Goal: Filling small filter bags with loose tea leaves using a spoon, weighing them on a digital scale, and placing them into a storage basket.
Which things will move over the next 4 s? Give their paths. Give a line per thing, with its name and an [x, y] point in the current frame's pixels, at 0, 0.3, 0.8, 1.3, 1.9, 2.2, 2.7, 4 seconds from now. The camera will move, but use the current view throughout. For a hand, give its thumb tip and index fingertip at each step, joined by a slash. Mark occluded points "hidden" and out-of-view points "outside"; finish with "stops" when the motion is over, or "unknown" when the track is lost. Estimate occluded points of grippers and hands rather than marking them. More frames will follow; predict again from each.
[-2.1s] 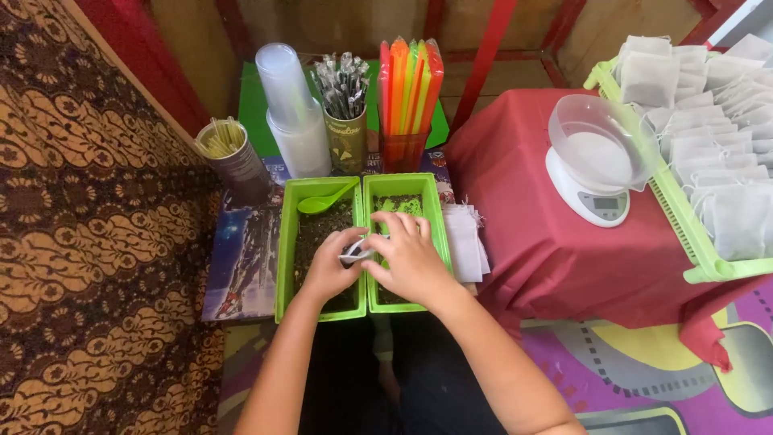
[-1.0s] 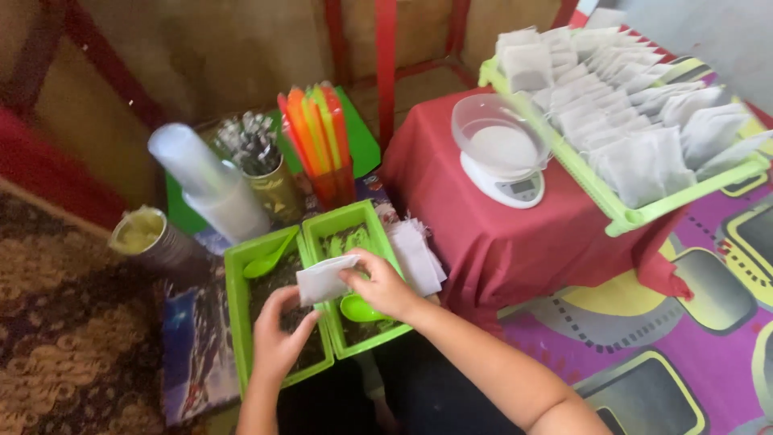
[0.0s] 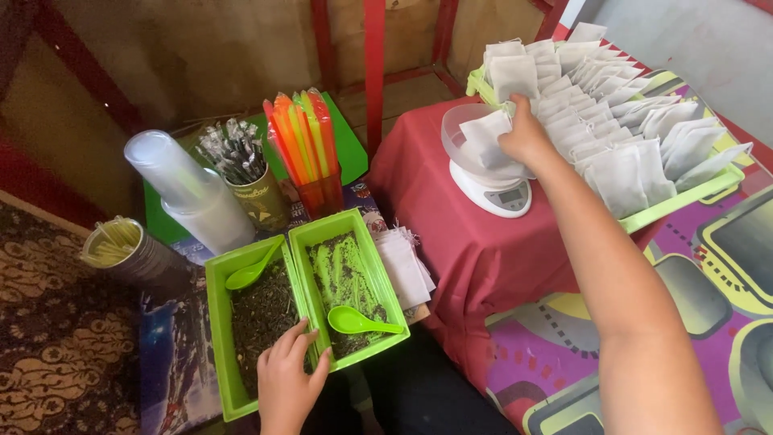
filled white filter bag: [487, 138] [487, 140] [488, 143] [479, 141] [482, 113] [541, 53] [519, 78] [503, 105]
right hand: [507, 137]/[514, 96] [511, 124]/[516, 84] [525, 114]/[520, 86] [491, 144]/[500, 134] [508, 108]/[504, 80] [567, 55]/[575, 28] [532, 80]/[529, 66] [400, 295]/[389, 272]

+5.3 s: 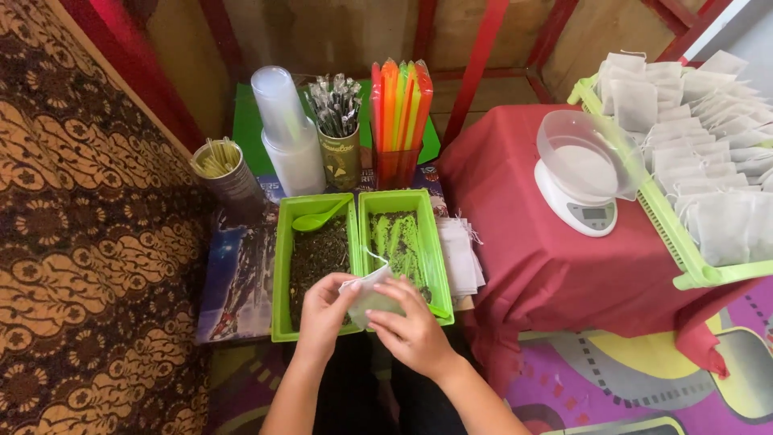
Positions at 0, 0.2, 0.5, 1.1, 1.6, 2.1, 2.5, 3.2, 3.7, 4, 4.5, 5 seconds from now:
white drawstring filter bag: [371, 297] [370, 284] [378, 274] [368, 281] [369, 276] [373, 280] [371, 283] [355, 276] [348, 271] [361, 280] [362, 280] [357, 275]
green plastic spoon: [402, 290] [402, 290] [402, 290] [402, 290] [402, 290] [402, 290] [402, 290] [402, 290] [404, 288] [416, 228] [413, 208] [426, 216]
left hand: [359, 284]/[363, 285] [365, 285]/[362, 286] [370, 285]/[372, 260] [366, 282]/[366, 276] [351, 269]/[355, 265] [342, 266]/[337, 257] [375, 290]/[370, 252] [375, 282]/[365, 257] [365, 286]/[358, 261] [365, 296]/[367, 270] [362, 299]/[370, 272] [367, 293]/[370, 259]
right hand: [371, 325]/[367, 314] [382, 304]/[379, 289] [390, 276]/[393, 277] [383, 275]/[384, 279] [385, 274]/[394, 277] [400, 279]/[376, 285] [390, 288]/[374, 296] [393, 275]/[374, 275] [430, 290]/[426, 285] [439, 255]/[427, 229] [433, 244]/[430, 214] [428, 238]/[437, 234]

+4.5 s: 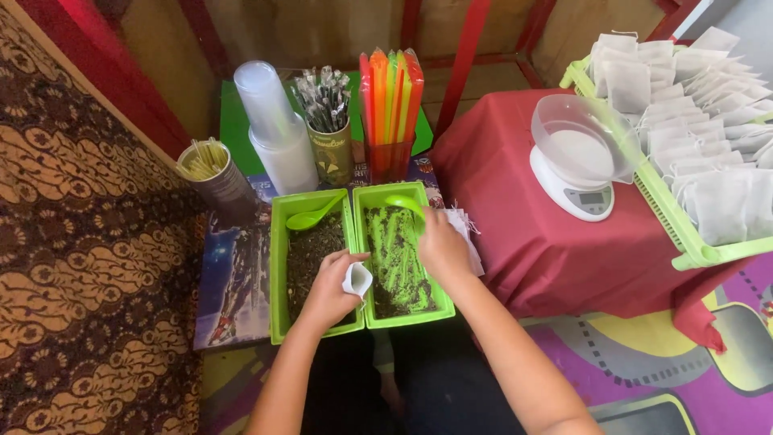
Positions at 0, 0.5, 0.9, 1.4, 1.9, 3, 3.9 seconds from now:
white drawstring filter bag: [358, 279] [352, 275] [339, 267] [341, 273] [349, 274] [361, 280] [358, 277]
green plastic spoon: [406, 203] [420, 210] [439, 188] [437, 181] [412, 199] [391, 231] [415, 272]
green tray with few tea leaves: [401, 253] [404, 254] [405, 227] [407, 225] [395, 246] stops
left hand: [357, 299]/[365, 270] [362, 292]/[364, 258] [363, 275]/[351, 256] [364, 282]/[352, 268] [360, 283]/[350, 271] [361, 286]/[365, 267] [367, 293]/[363, 266]
right hand: [428, 238]/[423, 209] [423, 233]/[432, 228] [436, 209]/[443, 205] [437, 204]/[444, 202] [415, 220]/[424, 212] [406, 245]/[397, 232] [435, 280]/[424, 271]

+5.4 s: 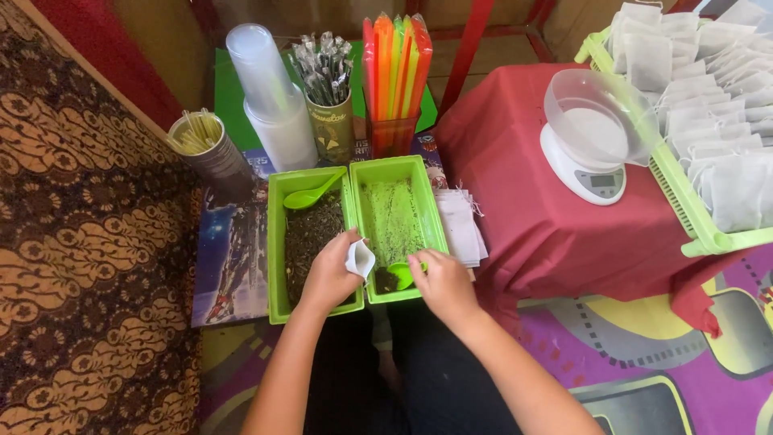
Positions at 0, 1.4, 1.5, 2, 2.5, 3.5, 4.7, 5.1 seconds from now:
green plastic spoon: [401, 275] [411, 249] [412, 249] [400, 243] [363, 253] [387, 262] [390, 272] [389, 270]
left hand: [360, 272]/[363, 246] [363, 270]/[360, 245] [365, 268]/[361, 243] [363, 272]/[360, 246] [363, 273]/[358, 247] [350, 278]/[352, 249] stops
right hand: [410, 263]/[411, 266] [433, 219]/[427, 231] [435, 220]/[428, 230] [428, 216]/[417, 226] [365, 269]/[363, 262] [401, 283]/[396, 270] [413, 255]/[405, 258] [395, 240]/[396, 249]

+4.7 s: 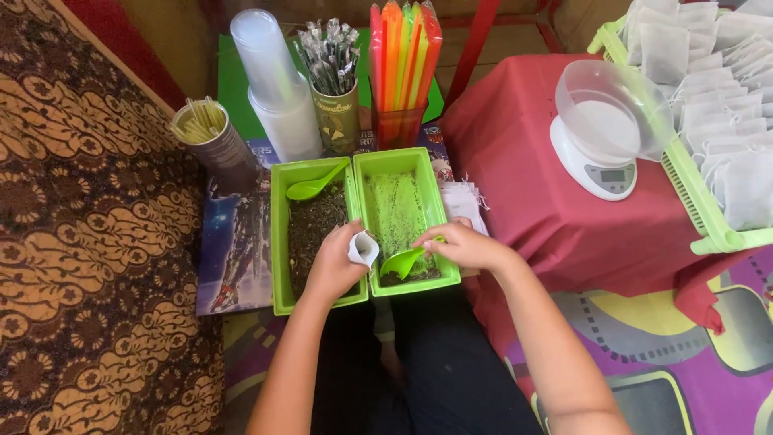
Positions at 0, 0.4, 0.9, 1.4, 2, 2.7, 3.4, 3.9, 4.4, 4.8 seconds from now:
green plastic spoon: [403, 260] [402, 258] [409, 245] [421, 237] [418, 237] [413, 242] [412, 234] [388, 238] [382, 241] [371, 246]
right hand: [427, 243]/[418, 247] [409, 229]/[408, 238] [429, 214]/[421, 220] [448, 211]/[437, 217] [449, 208]/[437, 213] [447, 215]/[433, 228] [450, 210]/[433, 220] [420, 217]/[406, 226] [406, 227]/[395, 232] [380, 273]/[371, 260]

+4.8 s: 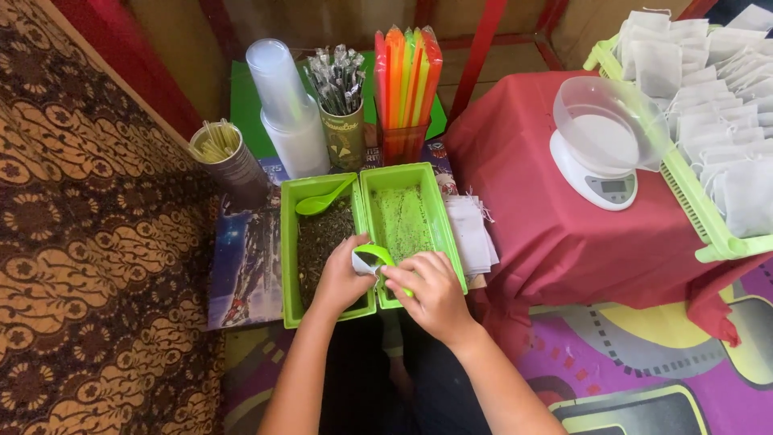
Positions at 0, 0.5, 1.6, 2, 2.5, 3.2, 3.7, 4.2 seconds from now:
green plastic spoon: [380, 256] [410, 243] [404, 282] [399, 275] [403, 274] [410, 242] [376, 252] [360, 253]
left hand: [371, 278]/[373, 246] [374, 276]/[372, 246] [362, 278]/[367, 250] [356, 278]/[363, 250] [358, 278]/[365, 251] [360, 277]/[365, 249] [357, 278]/[364, 244] [354, 277]/[359, 246]
right hand: [389, 283]/[380, 270] [428, 276]/[421, 263] [420, 281]/[413, 275] [412, 255]/[408, 255] [410, 241]/[406, 251] [440, 223]/[427, 224] [395, 255]/[386, 251] [375, 281]/[368, 267]

